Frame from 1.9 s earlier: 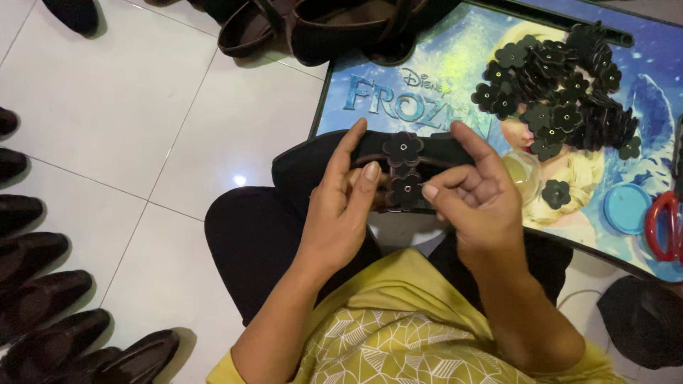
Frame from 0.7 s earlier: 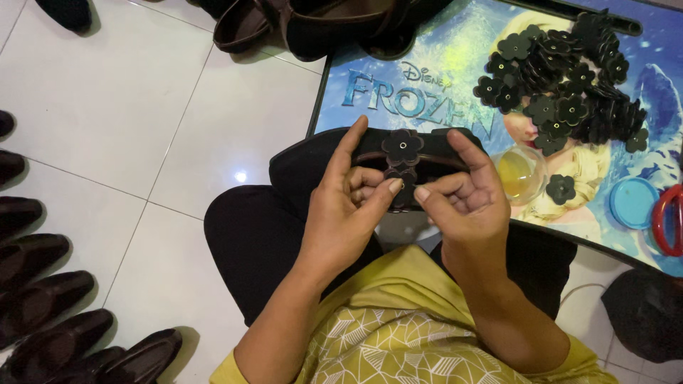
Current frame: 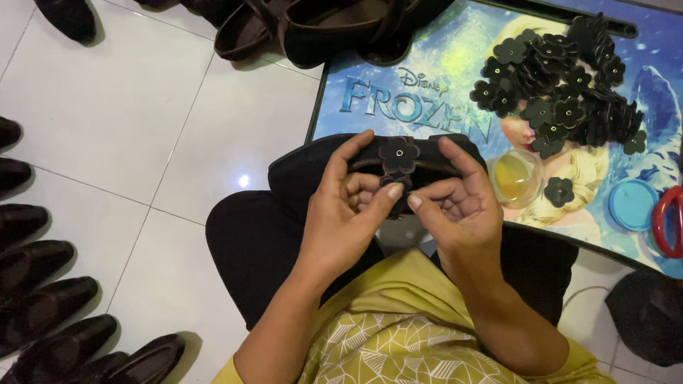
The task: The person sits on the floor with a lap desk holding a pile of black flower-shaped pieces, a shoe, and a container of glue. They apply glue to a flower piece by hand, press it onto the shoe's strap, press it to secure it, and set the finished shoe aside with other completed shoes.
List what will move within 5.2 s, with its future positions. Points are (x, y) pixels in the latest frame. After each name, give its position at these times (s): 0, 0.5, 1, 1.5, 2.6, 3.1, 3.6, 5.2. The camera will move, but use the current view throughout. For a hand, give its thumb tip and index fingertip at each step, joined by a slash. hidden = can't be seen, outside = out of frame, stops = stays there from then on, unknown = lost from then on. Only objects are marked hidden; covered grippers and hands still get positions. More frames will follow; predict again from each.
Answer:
black strap shoe: (374, 171) (380, 149) (379, 142) (380, 144) (380, 143) (380, 142) (275, 197) (160, 298)
black flower piece: (398, 194) (385, 165) (376, 147) (377, 152) (384, 155) (375, 149) (259, 183) hidden
left hand: (397, 194)/(370, 139) (386, 125)/(369, 101) (357, 100)/(352, 86) (366, 107)/(356, 88) (376, 148)/(340, 92) (334, 159)/(296, 117) (173, 220)/(184, 199) unknown
right hand: (416, 201)/(444, 145) (412, 195)/(453, 126) (366, 153)/(417, 62) (369, 189)/(411, 75) (386, 128)/(368, 64) (438, 124)/(466, 35) (346, 181)/(346, 110) (399, 246)/(452, 192)

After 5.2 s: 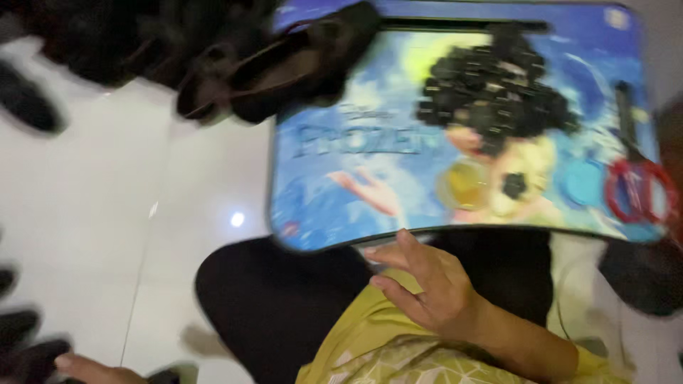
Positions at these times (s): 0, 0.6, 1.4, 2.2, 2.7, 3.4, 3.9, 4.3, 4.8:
black strap shoe: (304, 62) (304, 62) (304, 62) (327, 138) (332, 162) stops
black flower piece: hidden hidden hidden hidden (446, 226) (418, 213) (429, 215) (433, 216) (436, 211)
right hand: (382, 280)/(413, 225) (656, 211)/outside (501, 129)/(567, 50) (448, 127)/(443, 60) (466, 224)/(509, 146) (458, 225)/(474, 199) (476, 234)/(482, 217) (464, 234)/(446, 214) (457, 232)/(442, 213)

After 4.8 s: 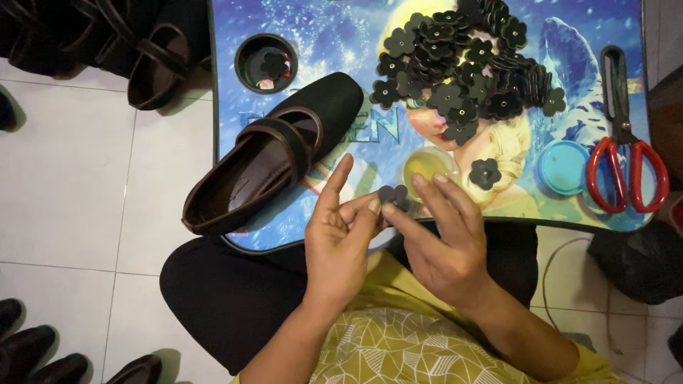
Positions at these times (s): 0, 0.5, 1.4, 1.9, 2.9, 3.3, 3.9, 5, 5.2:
black strap shoe: (274, 151) (274, 151) (280, 157) (274, 174) (267, 178) (271, 177) (300, 203) (277, 127) (304, 123)
black flower piece: (394, 199) (382, 199) (338, 207) (282, 218) (267, 212) (265, 205) hidden (286, 123) (340, 103)
left hand: (373, 205)/(348, 158) (361, 203)/(338, 161) (293, 184)/(274, 178) (209, 205)/(257, 205) (263, 222)/(258, 212) (270, 206)/(259, 212) (323, 239)/(296, 234) (310, 163)/(271, 111) (373, 161)/(276, 109)
right hand: (416, 221)/(394, 202) (417, 223)/(396, 207) (363, 208)/(372, 137) (305, 217)/(313, 128) (296, 215)/(302, 133) (292, 215)/(302, 132) (411, 235)/(448, 170) (390, 101)/(355, 27) (401, 87)/outside

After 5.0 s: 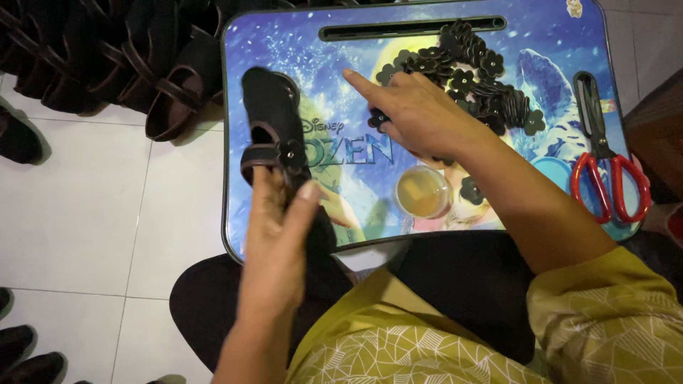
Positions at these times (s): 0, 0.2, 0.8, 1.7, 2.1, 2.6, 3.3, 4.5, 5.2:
black strap shoe: (283, 158) (307, 155) stops
black flower piece: (291, 155) (335, 136) stops
black flower piece: (379, 118) (387, 119) (404, 239) (392, 237) (405, 244) (402, 249) (394, 249) (381, 246) (383, 251)
left hand: (312, 187)/(278, 145) (365, 184)/(282, 144) (392, 241)/(393, 230) (380, 245)/(377, 217) (389, 251)/(387, 213) (382, 256)/(364, 206) (374, 252)/(355, 205) (363, 250)/(345, 208) (368, 254)/(344, 208)
right hand: (382, 132)/(349, 72) (390, 120)/(382, 45) (423, 229)/(427, 193) (422, 252)/(441, 233) (433, 259)/(417, 243) (424, 264)/(400, 247) (421, 270)/(395, 255) (410, 232)/(438, 219) (424, 265)/(394, 248)

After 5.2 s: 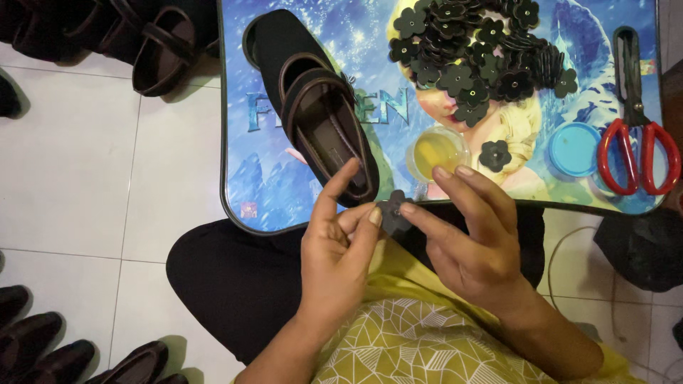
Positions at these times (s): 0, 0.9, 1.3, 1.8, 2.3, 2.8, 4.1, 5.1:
black strap shoe: (314, 107) (314, 107) (314, 107) (319, 112) (291, 198) (285, 214) (300, 223) (277, 171)
black flower piece: (349, 82) (349, 82) (349, 82) (349, 89) hidden hidden (270, 195) (254, 149)
black flower piece: (395, 212) (402, 222) (401, 221) (422, 204) (334, 228) (317, 224) (321, 248) hidden
left hand: (378, 215)/(353, 166) (377, 220)/(360, 168) (352, 211)/(353, 179) (288, 150)/(290, 101) (305, 235)/(273, 218) (316, 264)/(293, 229) (326, 256)/(305, 253) (314, 204)/(288, 205)
right hand: (439, 229)/(408, 209) (430, 225)/(441, 214) (429, 223)/(434, 207) (444, 211)/(472, 166) (360, 225)/(361, 168) (340, 215)/(330, 163) (351, 251)/(331, 192) (460, 200)/(481, 149)

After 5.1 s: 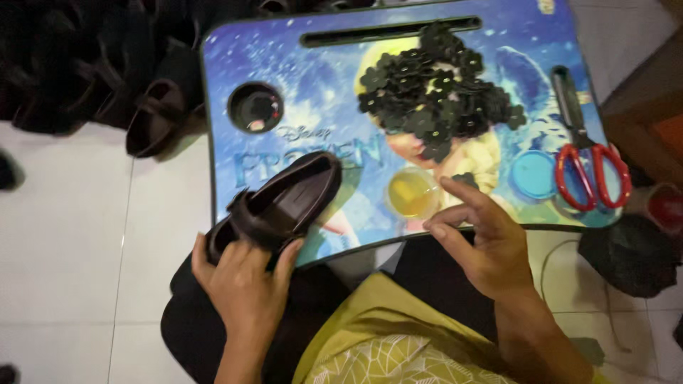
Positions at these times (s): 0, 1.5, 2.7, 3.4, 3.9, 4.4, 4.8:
black flower piece: hidden hidden (361, 268) (362, 262) (383, 257) (381, 264) (377, 258)
left hand: (299, 246)/(274, 250) (285, 255)/(264, 254) (359, 269)/(364, 263) (358, 268)/(355, 245) (371, 271)/(364, 234) (370, 276)/(358, 235) (363, 272)/(350, 232)
right hand: (435, 229)/(447, 181) (454, 152)/(468, 86) (404, 231)/(415, 200) (407, 237)/(431, 220) (408, 269)/(395, 256) (411, 265)/(391, 254) (404, 275)/(381, 262)

